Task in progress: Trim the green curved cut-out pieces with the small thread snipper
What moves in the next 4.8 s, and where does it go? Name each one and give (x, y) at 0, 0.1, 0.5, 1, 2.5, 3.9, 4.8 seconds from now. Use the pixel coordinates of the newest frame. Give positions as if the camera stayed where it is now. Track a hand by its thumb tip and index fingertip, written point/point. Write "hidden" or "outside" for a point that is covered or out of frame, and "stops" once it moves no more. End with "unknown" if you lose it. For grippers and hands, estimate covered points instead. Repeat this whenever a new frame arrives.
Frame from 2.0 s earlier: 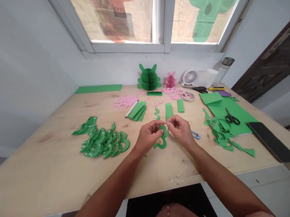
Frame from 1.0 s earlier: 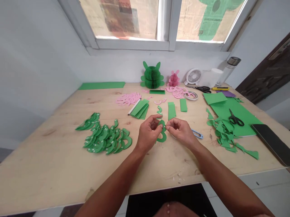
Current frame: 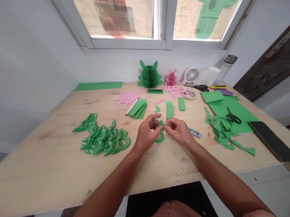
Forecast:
green curved paper cut-out: (160, 133) (160, 133) (160, 131) (161, 132) (159, 130) (159, 130) (150, 124)
blue thread snipper: (194, 132) (194, 132) (194, 132) (194, 132) (183, 126) (181, 125) (195, 134)
left hand: (163, 127)/(162, 117) (163, 126)/(161, 116) (163, 126)/(160, 115) (163, 126)/(160, 115) (161, 125)/(157, 115) (160, 124)/(157, 116) (155, 120)/(148, 111)
right hand: (165, 128)/(165, 129) (165, 127)/(165, 128) (166, 126)/(165, 127) (165, 126)/(164, 128) (183, 119)/(179, 119) (181, 120)/(179, 122) (159, 144)/(152, 143)

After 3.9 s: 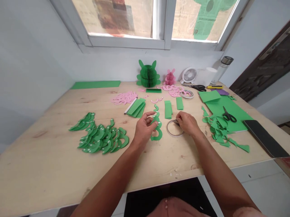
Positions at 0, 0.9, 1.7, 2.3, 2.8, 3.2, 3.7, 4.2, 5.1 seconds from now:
green curved paper cut-out: (157, 128) (148, 123) (157, 120) (158, 116) stops
blue thread snipper: (179, 124) (191, 130) stops
left hand: (159, 122)/(156, 114) (154, 119)/(147, 110) (157, 122)/(153, 111) (162, 123)/(157, 114) (160, 122)/(153, 112) (160, 123)/(155, 112) stops
right hand: (179, 119)/(177, 120) (158, 141)/(151, 140) (164, 124)/(160, 126) (166, 122)/(162, 123) (165, 123)/(162, 125) stops

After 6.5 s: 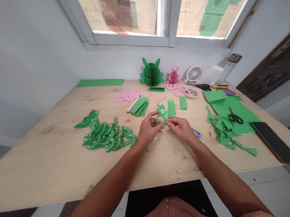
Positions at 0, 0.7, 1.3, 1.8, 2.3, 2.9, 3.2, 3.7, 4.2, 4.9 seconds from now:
left hand: (164, 125)/(160, 113) (163, 125)/(158, 112) (164, 125)/(158, 113) (164, 124)/(158, 113) (163, 125)/(158, 113) (162, 126)/(157, 111) (163, 123)/(157, 112) (163, 125)/(157, 112) (162, 123)/(154, 111) (161, 124)/(152, 111)
right hand: (168, 124)/(165, 126) (167, 124)/(163, 126) (167, 125)/(163, 125) (167, 125)/(162, 125) (166, 126)/(162, 126) (166, 125)/(162, 124) (167, 125)/(162, 125) (167, 126)/(162, 125) (166, 126)/(160, 124) (164, 128)/(159, 124)

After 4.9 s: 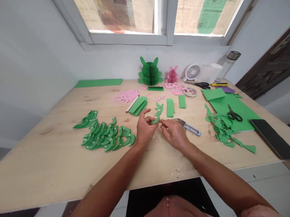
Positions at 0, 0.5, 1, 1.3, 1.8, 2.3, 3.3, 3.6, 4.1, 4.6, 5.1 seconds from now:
green curved paper cut-out: (158, 115) (160, 114) (164, 114) (166, 114) (164, 113) (166, 116) (168, 132) (170, 138) stops
left hand: (160, 123)/(151, 111) (162, 122)/(154, 111) (166, 126)/(160, 112) (161, 117)/(162, 112) (164, 121)/(163, 122) (168, 126)/(166, 128) (168, 125)/(167, 129) (154, 116)/(155, 118) (162, 123)/(165, 123) (161, 123)/(162, 121) (142, 140)/(145, 133)
right hand: (163, 127)/(158, 123) (165, 123)/(163, 120) (164, 122)/(167, 123) (166, 120)/(168, 122) (166, 119)/(166, 122) (165, 121)/(169, 122) (167, 117)/(169, 122) (162, 126)/(163, 130) (167, 125)/(164, 123) (173, 117)/(171, 116) (173, 117)/(170, 116)

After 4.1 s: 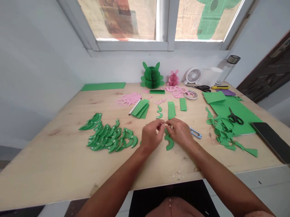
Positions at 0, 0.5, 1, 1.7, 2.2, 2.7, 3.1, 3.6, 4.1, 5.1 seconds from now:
thin white tape roll: (177, 130) (177, 130) (177, 130) (177, 130) (177, 130) (177, 130) (177, 129) (182, 122) (179, 120) (179, 121)
blue thread snipper: (195, 133) (195, 133) (195, 133) (195, 133) (195, 133) (189, 128) (189, 128) (196, 117) (189, 124) (190, 125)
left hand: (163, 126)/(165, 125) (162, 125)/(163, 124) (144, 142)/(147, 135) (140, 133)/(137, 128) (152, 136)/(153, 135) (165, 139)/(167, 140) (181, 138)/(181, 138) (185, 126)/(183, 128) (180, 123)/(179, 125) (181, 125)/(181, 120)
right hand: (168, 127)/(165, 125) (174, 119)/(171, 118) (174, 119)/(171, 119) (173, 119)/(170, 119) (178, 116)/(174, 115) (190, 130)/(190, 125) (189, 130)/(189, 128) (200, 121)/(197, 119) (192, 126)/(188, 125) (192, 126)/(188, 125)

